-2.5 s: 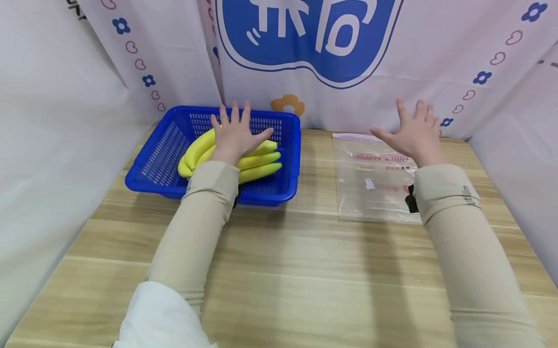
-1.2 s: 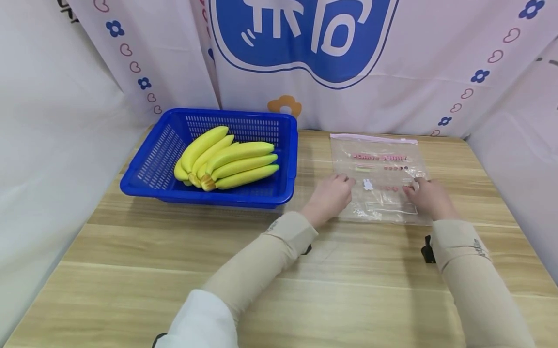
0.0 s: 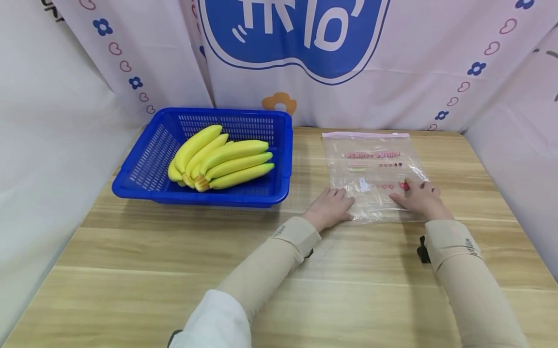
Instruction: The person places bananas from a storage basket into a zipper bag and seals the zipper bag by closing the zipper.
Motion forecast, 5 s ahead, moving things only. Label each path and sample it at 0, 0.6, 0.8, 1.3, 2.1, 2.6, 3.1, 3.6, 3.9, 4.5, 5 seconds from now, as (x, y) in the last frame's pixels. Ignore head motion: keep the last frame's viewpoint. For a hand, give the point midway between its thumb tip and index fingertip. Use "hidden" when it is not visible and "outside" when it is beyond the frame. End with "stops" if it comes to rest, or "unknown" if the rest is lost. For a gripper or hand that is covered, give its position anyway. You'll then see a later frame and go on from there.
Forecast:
left hand: (344, 210) (347, 216) (351, 215) (356, 213) (339, 201) (340, 201) (336, 198) (337, 194) (338, 196) (328, 190) (328, 194)

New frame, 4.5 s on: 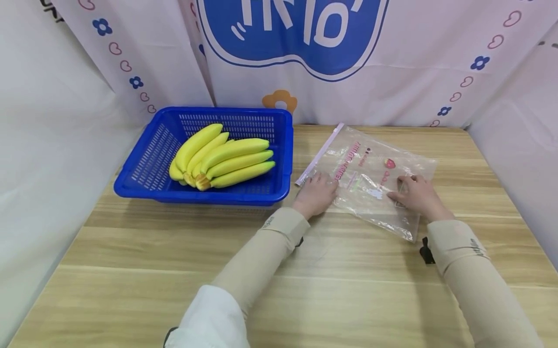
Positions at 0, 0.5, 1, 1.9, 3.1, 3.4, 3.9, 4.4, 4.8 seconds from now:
left hand: (329, 188) (329, 192) (331, 193) (333, 193) (333, 197) (330, 190) (313, 171) (306, 176) (312, 176)
right hand: (386, 185) (386, 185) (384, 184) (378, 184) (382, 186) (383, 187) (373, 187) (346, 184) (337, 183)

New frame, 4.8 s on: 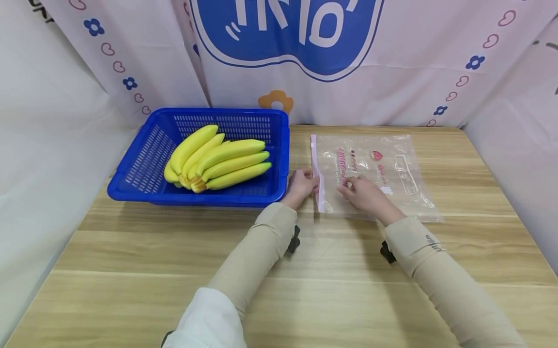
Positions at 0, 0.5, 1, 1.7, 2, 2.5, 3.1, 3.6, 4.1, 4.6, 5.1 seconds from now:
clear zipper bag with pink print: (370, 176) (371, 176) (375, 174) (372, 167) (370, 165) (363, 163) (366, 159) (364, 148) (362, 151) (358, 128) (355, 126)
left hand: (309, 177) (316, 173) (324, 172) (315, 170) (317, 165) (318, 156) (319, 144) (321, 133) (324, 118) (320, 103) (317, 109)
right hand: (334, 184) (327, 180) (325, 182) (344, 166) (346, 171) (358, 146) (374, 138) (375, 129) (378, 116) (383, 104) (376, 111)

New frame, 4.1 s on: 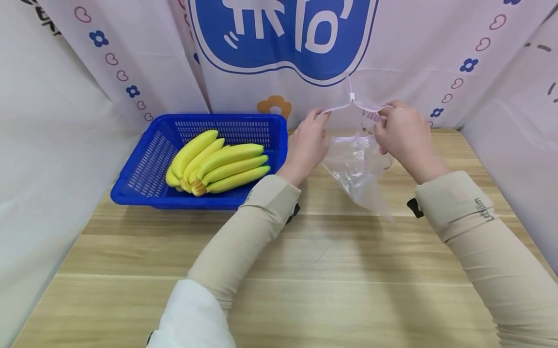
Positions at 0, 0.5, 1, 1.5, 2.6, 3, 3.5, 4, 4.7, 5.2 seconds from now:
clear zipper bag with pink print: (357, 153) (353, 131) (350, 129) (345, 137) (346, 155) (341, 150) (341, 153) (342, 155) (345, 157) (347, 159)
left hand: (320, 121) (316, 107) (313, 113) (305, 123) (318, 129) (303, 123) (299, 128) (301, 126) (225, 143) (207, 159)
right hand: (372, 119) (377, 108) (370, 114) (366, 131) (361, 130) (355, 127) (357, 126) (356, 127) (361, 131) (361, 132)

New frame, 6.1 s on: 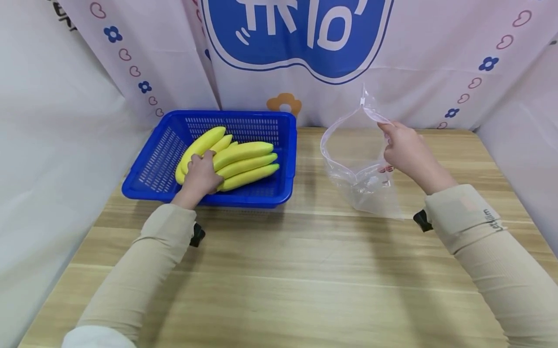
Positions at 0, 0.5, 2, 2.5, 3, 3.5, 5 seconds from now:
clear zipper bag with pink print: (360, 159) (360, 159) (361, 163) (362, 165) (366, 168) (369, 168) (365, 156)
yellow banana bunch: (242, 165) (243, 166) (303, 117) (323, 119) (329, 128) (333, 132) (351, 139)
left hand: (210, 164) (212, 162) (262, 121) (282, 120) (291, 120) (296, 123) (321, 123)
right hand: (374, 134) (374, 135) (370, 133) (371, 133) (368, 131) (362, 134) (365, 117)

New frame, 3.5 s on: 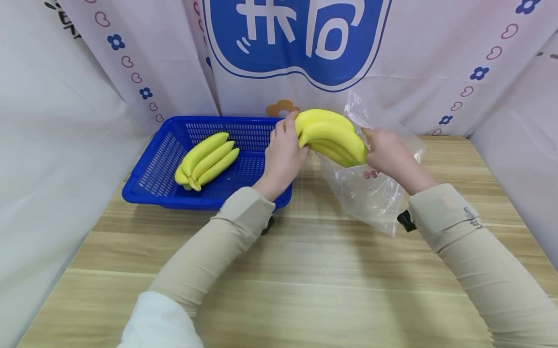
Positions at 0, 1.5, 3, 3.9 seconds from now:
clear zipper bag with pink print: (366, 172) (362, 161) (356, 163) (353, 162)
yellow banana bunch: (331, 137) (347, 145) (353, 156) (355, 160)
left hand: (295, 129) (319, 129) (333, 134) (285, 125)
right hand: (359, 140) (362, 123) (356, 124) (366, 119)

